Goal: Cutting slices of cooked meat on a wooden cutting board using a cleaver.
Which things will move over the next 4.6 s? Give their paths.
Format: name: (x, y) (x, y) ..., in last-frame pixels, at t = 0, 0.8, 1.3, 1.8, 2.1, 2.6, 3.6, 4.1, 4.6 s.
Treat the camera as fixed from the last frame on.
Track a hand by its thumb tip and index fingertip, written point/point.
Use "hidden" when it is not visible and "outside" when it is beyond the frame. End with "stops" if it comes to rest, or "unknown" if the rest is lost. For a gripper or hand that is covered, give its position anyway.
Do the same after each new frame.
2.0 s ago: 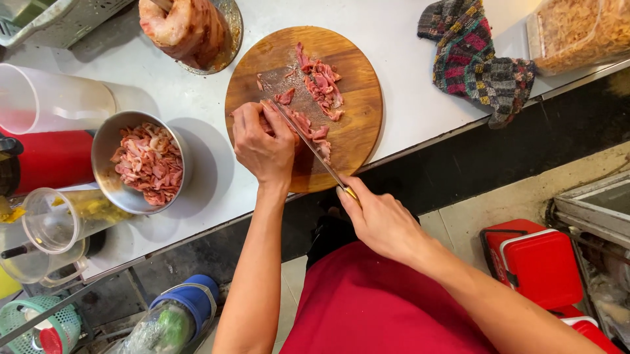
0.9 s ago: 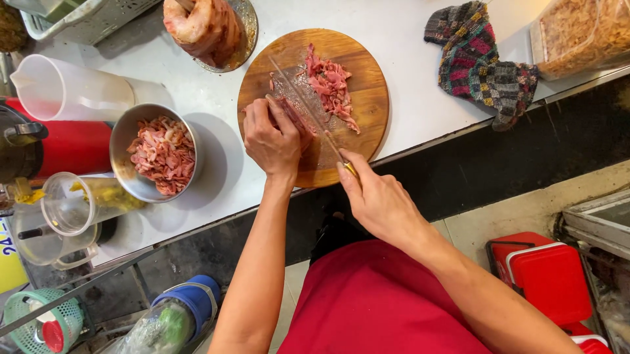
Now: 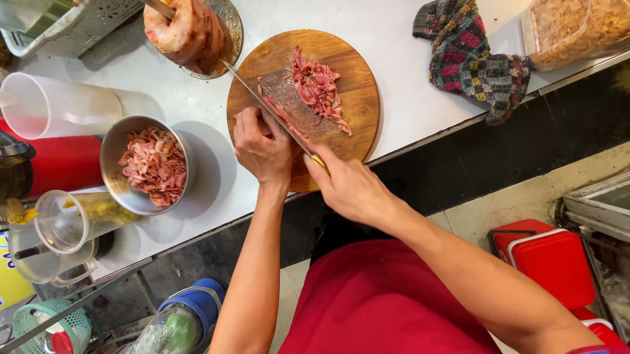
cleaver with wooden handle: (275, 115) (281, 119) (278, 113) (301, 139) (288, 127) (310, 139) (363, 122) (415, 157) (403, 151)
large chunk of cooked meat: (269, 126) (268, 128) (267, 126) (267, 126) (266, 129) (277, 126) (282, 148) (320, 156) (332, 136)
pile of meat slices: (318, 88) (318, 88) (318, 88) (318, 88) (318, 88) (318, 88) (340, 86) (367, 103) (378, 92)
left hand: (266, 108)/(262, 114) (267, 110)/(264, 114) (266, 108)/(262, 112) (266, 109)/(264, 113) (265, 111)/(263, 116) (260, 105)/(258, 111) (370, 154)/(366, 109) (336, 148)/(331, 101) (339, 146)/(339, 119)
right hand: (318, 170)/(316, 150) (319, 167)/(318, 151) (313, 161)/(313, 145) (329, 182)/(329, 164) (321, 173)/(323, 157) (351, 185)/(348, 166) (405, 176)/(417, 97) (470, 217)/(457, 177) (444, 210)/(430, 182)

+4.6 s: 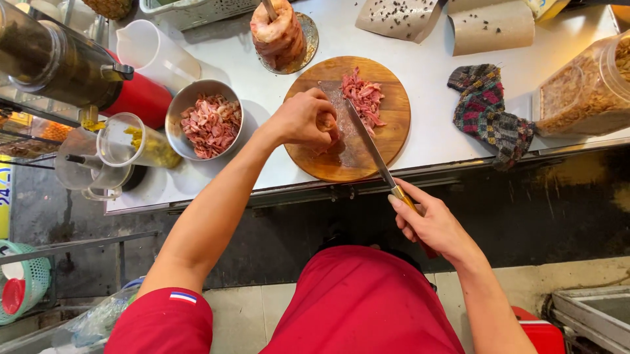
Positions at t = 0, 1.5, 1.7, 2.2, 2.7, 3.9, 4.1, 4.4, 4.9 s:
cleaver with wooden handle: (374, 152) (344, 132) (370, 118) (362, 122) (382, 126) (352, 148) (354, 167) (322, 166) (298, 191)
large chunk of cooked meat: (322, 128) (261, 77) (260, 79) (256, 83) (254, 90) (253, 119) (226, 144) (151, 122) (151, 122)
flat slab of cooked meat: hidden (335, 139) (335, 139) (335, 139) (335, 139) (335, 139) (335, 139) (271, 172) (266, 188)
pile of meat slices: (363, 98) (363, 98) (363, 98) (363, 98) (347, 100) (229, 120) stops
left hand: (326, 138)/(331, 117) (280, 77)/(285, 61) (281, 80)/(285, 62) (279, 84)/(283, 66) (278, 93)/(284, 74) (285, 137)/(285, 94) (267, 150)/(257, 135) (268, 174)/(247, 176) (255, 186)/(264, 172)
right hand: (394, 203)/(391, 182) (358, 147)/(362, 142) (381, 131)/(393, 144) (383, 135)/(394, 150) (401, 149)/(400, 146) (371, 187)/(371, 174) (372, 207)/(374, 192) (345, 207)/(345, 188) (311, 236)/(317, 214)

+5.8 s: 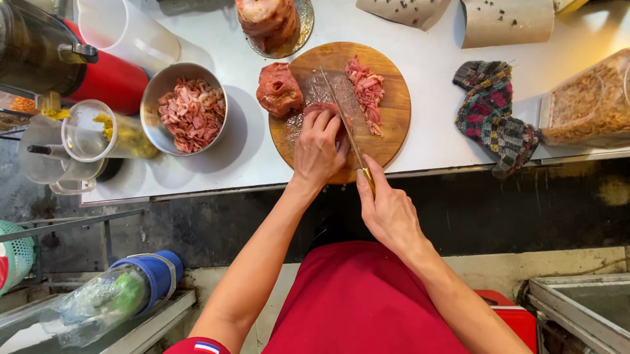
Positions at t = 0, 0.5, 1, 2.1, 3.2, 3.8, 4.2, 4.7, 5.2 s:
cleaver with wooden handle: (348, 129) (341, 112) (356, 146) (344, 107) (338, 105) (346, 131) (347, 130) (347, 133) (339, 120)
flat slab of cooked meat: (324, 118) (319, 112) (319, 108) (320, 104) (314, 100) (310, 96) stops
left hand: (346, 137)/(341, 117) (342, 131)/(338, 107) (338, 127)/(338, 106) (341, 127)/(340, 102) (339, 122)/(335, 97) (332, 119)/(331, 96) (333, 118)/(331, 94) (336, 117)/(330, 94) (331, 119)/(331, 97)
right hand: (362, 178)/(370, 156) (357, 170)/(364, 149) (366, 186)/(371, 166) (358, 163)/(364, 143) (354, 160)/(361, 139) (360, 178)/(364, 157) (364, 174)/(366, 154) (361, 182)/(365, 160) (353, 167)/(357, 147)

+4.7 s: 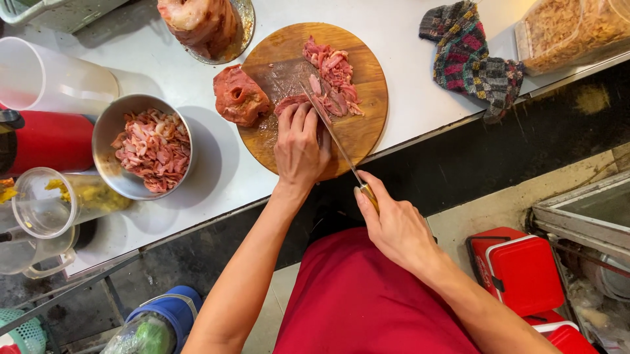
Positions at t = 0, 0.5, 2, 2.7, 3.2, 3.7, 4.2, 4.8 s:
cleaver with wooden handle: (337, 143) (327, 130) (317, 118) (331, 141) (315, 113) (332, 122) (305, 107) (330, 147)
left hand: (325, 127)/(314, 106) (320, 131)/(315, 109) (318, 129)/(309, 106) (316, 130)/(310, 108) (316, 130)/(312, 110) (313, 129)/(309, 108) stops
right hand: (359, 191)/(362, 167) (350, 177)/(351, 155) (341, 167)/(344, 147) (349, 186)/(350, 164) (342, 169)/(344, 151) (353, 176)/(357, 153) (334, 167)/(336, 147) (348, 192)/(348, 172)

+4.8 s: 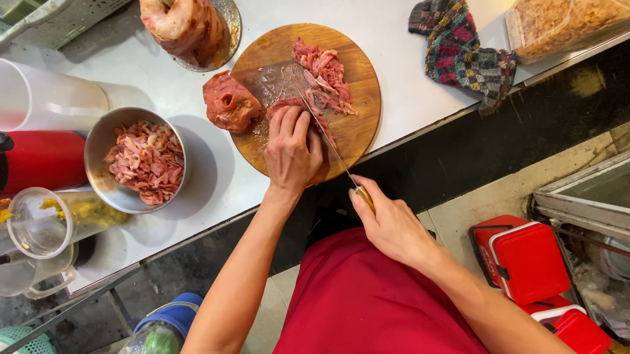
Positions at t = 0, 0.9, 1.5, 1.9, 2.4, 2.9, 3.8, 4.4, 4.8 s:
cleaver with wooden handle: (332, 147) (321, 132) (311, 118) (312, 118) (322, 122) (317, 129) (329, 146) (326, 128) (317, 125)
right hand: (352, 190)/(352, 170) (349, 189)/(352, 166) (339, 168)/(341, 149) (339, 169)/(341, 152) (352, 172)/(353, 154) (346, 186)/(350, 164) (347, 190)/(348, 169) (355, 179)/(356, 160) (345, 182)/(348, 160)

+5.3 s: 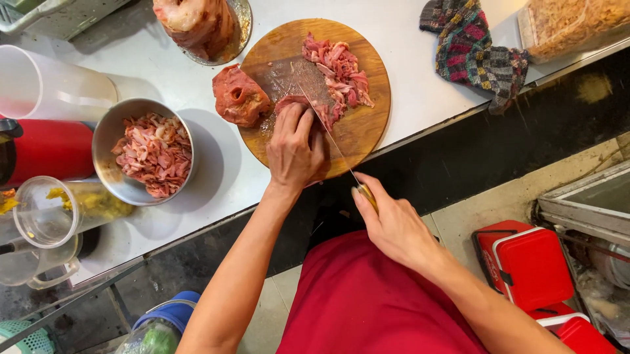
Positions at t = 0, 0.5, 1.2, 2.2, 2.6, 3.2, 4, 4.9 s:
cleaver with wooden handle: (333, 142) (331, 137) (338, 132) (325, 128) (329, 130) (322, 122) (330, 137) (327, 125)
right hand: (355, 187)/(355, 165) (352, 183)/(352, 162) (366, 175)/(366, 157) (348, 176)/(349, 156) (352, 178)/(352, 158) (351, 171)/(352, 154) (355, 187)/(358, 163) (350, 171)/(349, 152)

